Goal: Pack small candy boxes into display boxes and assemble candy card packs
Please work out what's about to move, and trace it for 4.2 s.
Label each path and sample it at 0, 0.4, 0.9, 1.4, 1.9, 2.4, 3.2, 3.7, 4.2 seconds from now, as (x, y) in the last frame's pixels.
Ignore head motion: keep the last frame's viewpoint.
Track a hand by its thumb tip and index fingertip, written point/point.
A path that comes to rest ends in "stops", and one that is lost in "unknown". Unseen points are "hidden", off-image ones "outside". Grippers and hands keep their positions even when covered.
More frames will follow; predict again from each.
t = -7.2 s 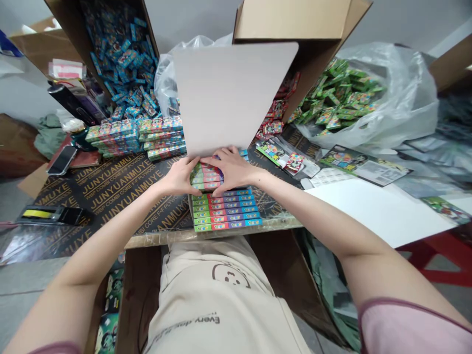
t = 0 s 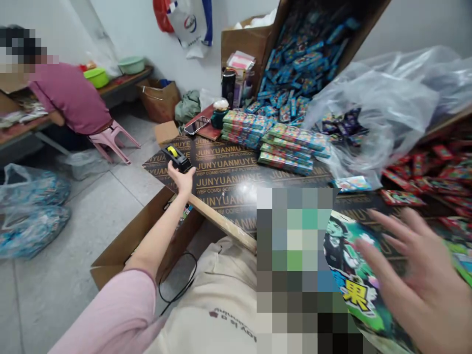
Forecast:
green cartoon-printed display box: (332, 270) (332, 270) (332, 270) (332, 270) (332, 270) (317, 247) (318, 243) (319, 243) (301, 239)
piece of clear tape: hidden hidden (180, 158) (190, 167) (227, 164) (330, 338) (300, 288) hidden hidden
left hand: (193, 168)/(174, 158) (186, 166)/(181, 163) (186, 165)/(182, 164) (187, 167)/(182, 164) (187, 168)/(181, 171) (291, 282)/(326, 261) (295, 275)/(327, 260) (304, 292)/(340, 270) (296, 290)/(320, 261)
right hand: (363, 246)/(371, 212) (199, 160)/(198, 157) (177, 155)/(180, 158) (190, 166)/(191, 171) (223, 160)/(223, 164) (336, 350)/(321, 340) (302, 281)/(298, 306) (415, 349)/(405, 330) (361, 274)/(348, 257)

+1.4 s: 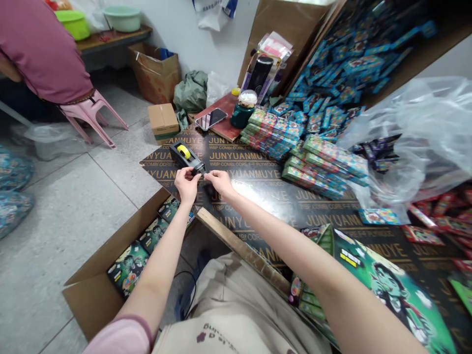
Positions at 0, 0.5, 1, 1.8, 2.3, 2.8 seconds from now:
green cartoon-printed display box: (369, 290) (369, 290) (359, 297) (358, 291) (360, 292) (343, 286)
piece of clear tape: (204, 176) (279, 194) outside outside hidden hidden
left hand: (199, 174)/(193, 170) (203, 178)/(195, 182) (340, 351)/(396, 339) (346, 343)/(396, 336) outside outside
right hand: (206, 174)/(206, 181) (276, 189)/(271, 193) outside (357, 353)/outside outside outside/(421, 335)

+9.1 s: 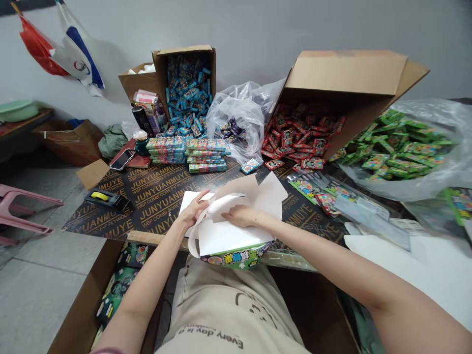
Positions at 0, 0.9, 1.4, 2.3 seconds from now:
green cartoon-printed display box: (232, 224) (231, 224) (229, 225) (223, 219)
left hand: (213, 203)/(210, 190) (204, 206)/(208, 200) (214, 214)/(210, 196) unknown
right hand: (220, 212)/(226, 218) (240, 194)/(233, 187) (231, 214)/(225, 186) (284, 190)/(261, 175)

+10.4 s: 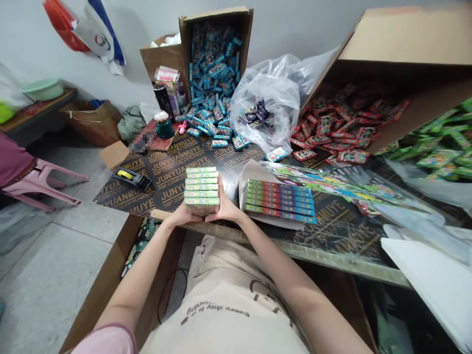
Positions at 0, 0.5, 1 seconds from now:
stack of small multicolored candy boxes: (202, 191) (237, 196) (346, 190)
left hand: (202, 220)/(203, 201) (204, 235)/(206, 222) unknown

